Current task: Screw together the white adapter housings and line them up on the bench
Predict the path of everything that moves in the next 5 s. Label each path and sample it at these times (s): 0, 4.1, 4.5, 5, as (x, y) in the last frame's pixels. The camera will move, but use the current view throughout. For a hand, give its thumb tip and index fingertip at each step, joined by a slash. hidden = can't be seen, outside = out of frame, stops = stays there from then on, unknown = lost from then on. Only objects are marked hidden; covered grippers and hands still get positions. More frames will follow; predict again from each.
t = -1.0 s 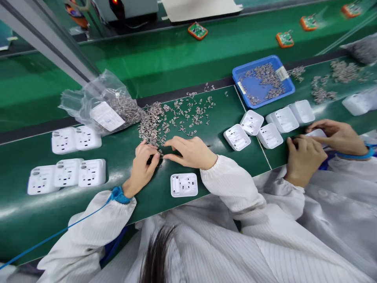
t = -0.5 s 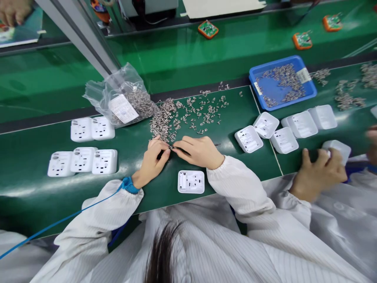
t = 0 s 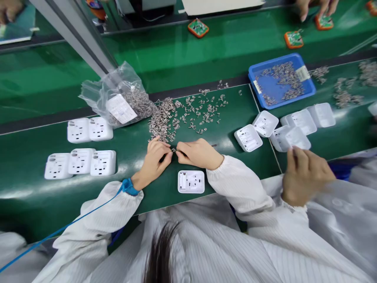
white adapter housing: (248, 138) (254, 136) (210, 168) (203, 167)
thin dark metal hand tool: (199, 147) hidden hidden (226, 179)
right hand: (178, 150)/(181, 152) (254, 150)/(248, 134) (202, 181)/(196, 173) (261, 132)/(256, 165)

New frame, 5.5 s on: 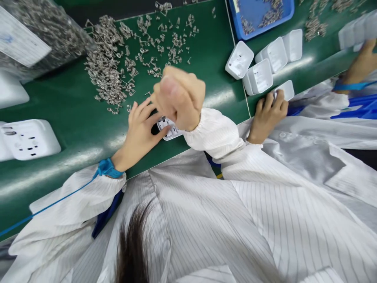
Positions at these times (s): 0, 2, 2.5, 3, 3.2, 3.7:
white adapter housing: hidden (238, 87) (237, 85) (220, 106) (171, 120) (163, 125)
thin dark metal hand tool: hidden (171, 120) hidden hidden hidden (153, 127)
right hand: (161, 67)/(162, 90) (153, 142)/(165, 144) (236, 99)/(239, 84) (205, 120)/(200, 111) (176, 139)/(167, 133) unknown

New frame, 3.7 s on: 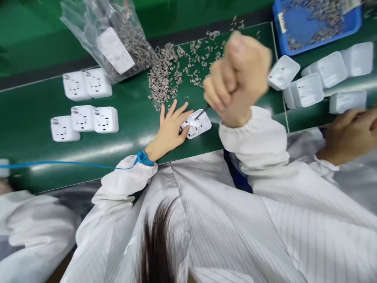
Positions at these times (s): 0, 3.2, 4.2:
white adapter housing: (307, 90) (308, 87) (192, 135)
thin dark metal hand tool: (201, 113) hidden (211, 129)
right hand: (226, 43)/(233, 89) (279, 104)/(291, 86) (263, 85)/(243, 128)

